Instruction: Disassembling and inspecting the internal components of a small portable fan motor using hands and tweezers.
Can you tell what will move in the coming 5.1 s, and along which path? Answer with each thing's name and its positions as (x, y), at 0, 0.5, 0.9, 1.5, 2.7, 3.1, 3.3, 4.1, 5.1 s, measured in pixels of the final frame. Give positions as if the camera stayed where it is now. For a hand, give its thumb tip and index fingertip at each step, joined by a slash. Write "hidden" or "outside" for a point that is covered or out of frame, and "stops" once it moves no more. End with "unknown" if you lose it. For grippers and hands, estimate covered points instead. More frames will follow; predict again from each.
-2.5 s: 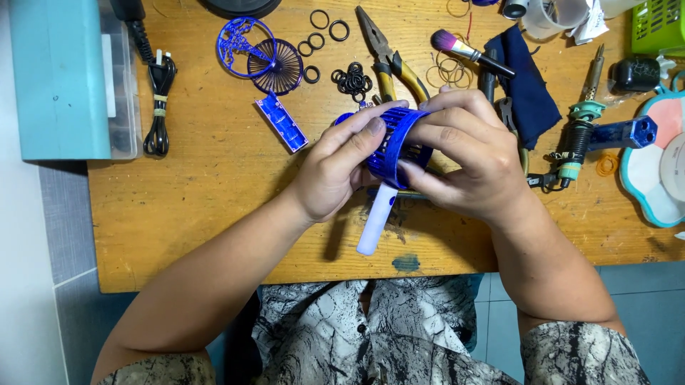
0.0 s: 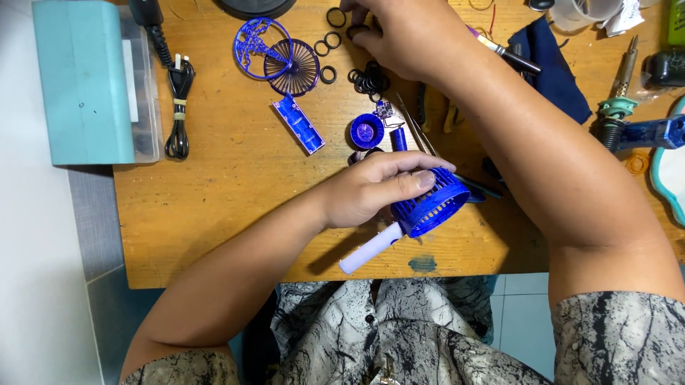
blue fan housing with white handle: (428, 205) (427, 204) (420, 193) (405, 144) (471, 111) (496, 116) (493, 109) (506, 96) (506, 96)
metal tweezers: (415, 128) (415, 128) (415, 128) (415, 128) (415, 128) (415, 128) (415, 128) (396, 109) (422, 81)
left hand: (428, 182)/(452, 173) (428, 181)/(449, 171) (415, 163)/(446, 155) (383, 122)/(403, 93) (373, 104)/(371, 55) (353, 92)/(364, 61) (349, 88)/(367, 62) (355, 95)/(363, 66) (362, 95)/(366, 69)

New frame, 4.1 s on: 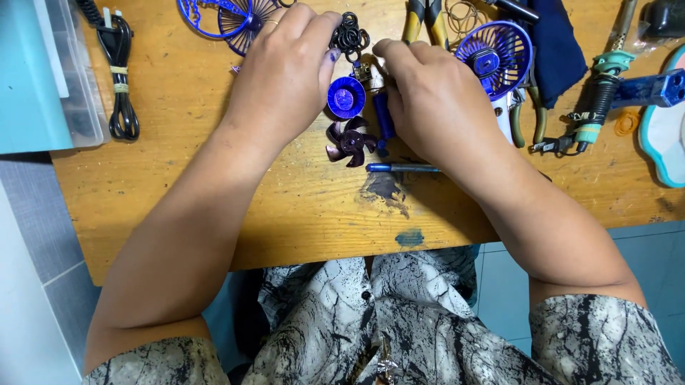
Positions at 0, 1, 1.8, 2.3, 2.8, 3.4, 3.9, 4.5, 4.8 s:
metal tweezers: (377, 71) (406, 36) (397, 30) (405, 32) (410, 32) (393, 32) (399, 31) (384, 38) (386, 33)
stack of small black rings: hidden hidden hidden (382, 47) (388, 42) (371, 37) (380, 39) stops
left hand: (329, 56)/(336, 18) (337, 56)/(340, 23) (334, 56)/(341, 23) (336, 56)/(352, 30) (337, 56)/(350, 21) (329, 49)/(349, 17) (329, 48)/(347, 20) stops
right hand: (399, 86)/(384, 51) (413, 39)/(415, 28) (405, 32)/(401, 23) (409, 38)/(406, 29) (415, 36)/(412, 32) (401, 38)/(392, 29) (404, 35)/(400, 34) (387, 40)/(381, 32) (396, 31)/(388, 28)

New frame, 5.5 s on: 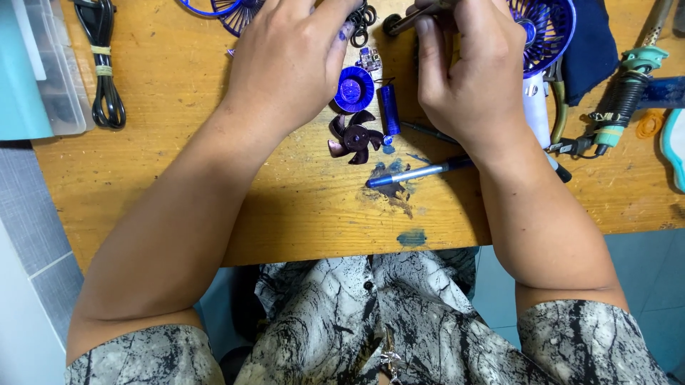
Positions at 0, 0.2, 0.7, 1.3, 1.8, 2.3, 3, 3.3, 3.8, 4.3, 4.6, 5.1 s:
metal tweezers: (416, 16) (416, 17) (422, 12) (422, 48) (406, 42) (391, 44) (392, 46) (394, 37) (387, 25) (439, 42) (434, 52) (421, 56)
stack of small black rings: (392, 26) (392, 26) (398, 23) (403, 51) hidden hidden hidden hidden hidden (396, 51) stops
left hand: (335, 32)/outside (336, 30)/outside (339, 27)/outside (332, 38)/outside (317, 33)/outside (335, 41)/outside (331, 41)/outside (336, 41)/outside (324, 40)/outside (329, 41)/outside stops
right hand: (433, 20)/(438, 22) (429, 21)/(442, 29) (422, 23)/(424, 9) (423, 53)/(422, 40) (406, 45)/(402, 29) (386, 42)/(383, 26) (387, 43)/(381, 26) (390, 39)/(381, 21) (382, 34)/(380, 18) (447, 47)/(440, 34) (435, 54)/(427, 44) (424, 61)/(417, 47)

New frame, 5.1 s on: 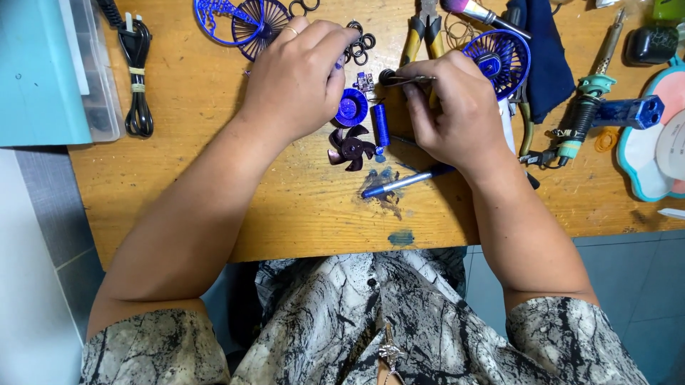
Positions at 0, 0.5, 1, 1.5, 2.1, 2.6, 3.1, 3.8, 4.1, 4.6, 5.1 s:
metal tweezers: (409, 80) (408, 76) (415, 76) (392, 63) (428, 74) (431, 79) (425, 87) (435, 85) (440, 83) (458, 66) (465, 61)
stack of small black rings: (387, 78) (386, 76) (385, 76) (381, 78) (388, 74) (392, 72) (394, 74) (394, 74) (394, 74) (399, 76) (400, 70)
left hand: (333, 66)/(354, 33) (332, 64)/(353, 32) (328, 59)/(350, 29) (323, 59)/(346, 25) (343, 56)/(341, 48) (348, 67)/(337, 53) (345, 57)/(342, 47) (343, 49)/(345, 40) (339, 47)/(337, 46) (381, 78)/(379, 73) (388, 82)/(405, 40)
right hand: (411, 85)/(405, 73) (409, 81)/(404, 70) (418, 81)/(413, 69) (388, 62)/(380, 50) (433, 74)/(426, 67) (433, 80)/(429, 71) (426, 86)/(421, 76) (434, 83)/(431, 76) (439, 82)/(437, 75) (459, 64)/(454, 53) (468, 61)/(463, 49)

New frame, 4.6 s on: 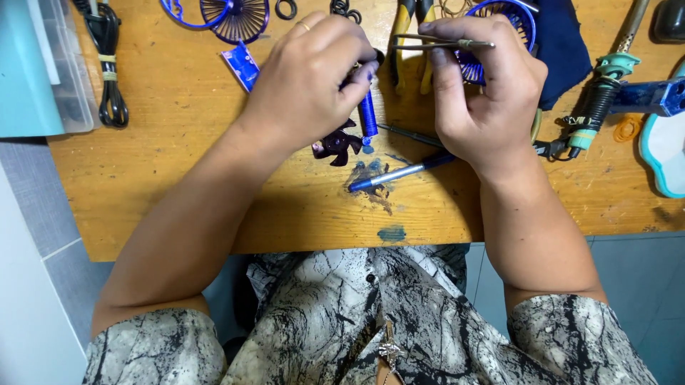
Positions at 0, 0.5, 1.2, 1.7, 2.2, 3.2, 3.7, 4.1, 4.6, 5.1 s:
metal tweezers: (443, 44) (451, 38) (445, 39) (406, 71) (402, 63) (399, 57) (397, 57) (398, 59) (404, 58) (406, 53)
stack of small black rings: (377, 57) (376, 50) (373, 45) (366, 44) (365, 48) (360, 50) (357, 49) (356, 48) (356, 46) (366, 49)
left hand: (365, 60)/(362, 55) (372, 65)/(386, 15) (368, 65)/(392, 0) (339, 36)/(327, 19) (346, 34)/(329, 18) (350, 42)/(342, 23) (353, 44)/(344, 26) unknown
right hand: (444, 41)/(438, 28) (455, 37)/(448, 24) (446, 40)/(440, 27) (409, 62)/(394, 61) (405, 62)/(396, 55) (398, 58)/(390, 47) (399, 59)/(390, 45) (399, 59)/(391, 49) (409, 55)/(399, 44) (414, 50)/(403, 43)

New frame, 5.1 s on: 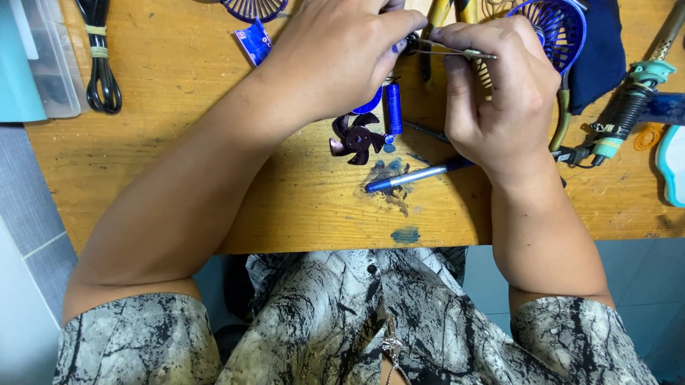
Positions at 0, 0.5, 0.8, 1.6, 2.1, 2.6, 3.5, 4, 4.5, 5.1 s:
metal tweezers: (453, 50) (451, 47) (452, 47) (451, 44) (452, 42) (455, 42) (507, 49) (491, 49) (494, 33) (494, 33)
stack of small black rings: (411, 43) (411, 41) (411, 42) (414, 39) (412, 39) (410, 41) hidden hidden (392, 28) (417, 15)
thin dark screwdriver: (428, 132) (428, 132) (428, 132) (428, 132) (428, 132) (428, 132) (428, 132) (428, 132) (419, 119) (443, 74)
left hand: (388, 44)/(411, 23) (389, 46)/(407, 26) (389, 46)/(404, 28) (388, 49)/(408, 26) (390, 48)/(405, 28) (381, 34)/(379, 5) (417, 50)/(411, 44) (399, 48)/(406, 44) (405, 29)/(413, 22) (420, 4)/(415, 1)
right hand: (463, 47)/(451, 38) (462, 42)/(446, 37) (460, 46)/(445, 38) (460, 45)/(450, 33) (461, 41)/(451, 32) (462, 43)/(452, 34) (487, 46)/(480, 31) (468, 55)/(481, 11) (441, 137)/(450, 120) (457, 76)/(458, 55)

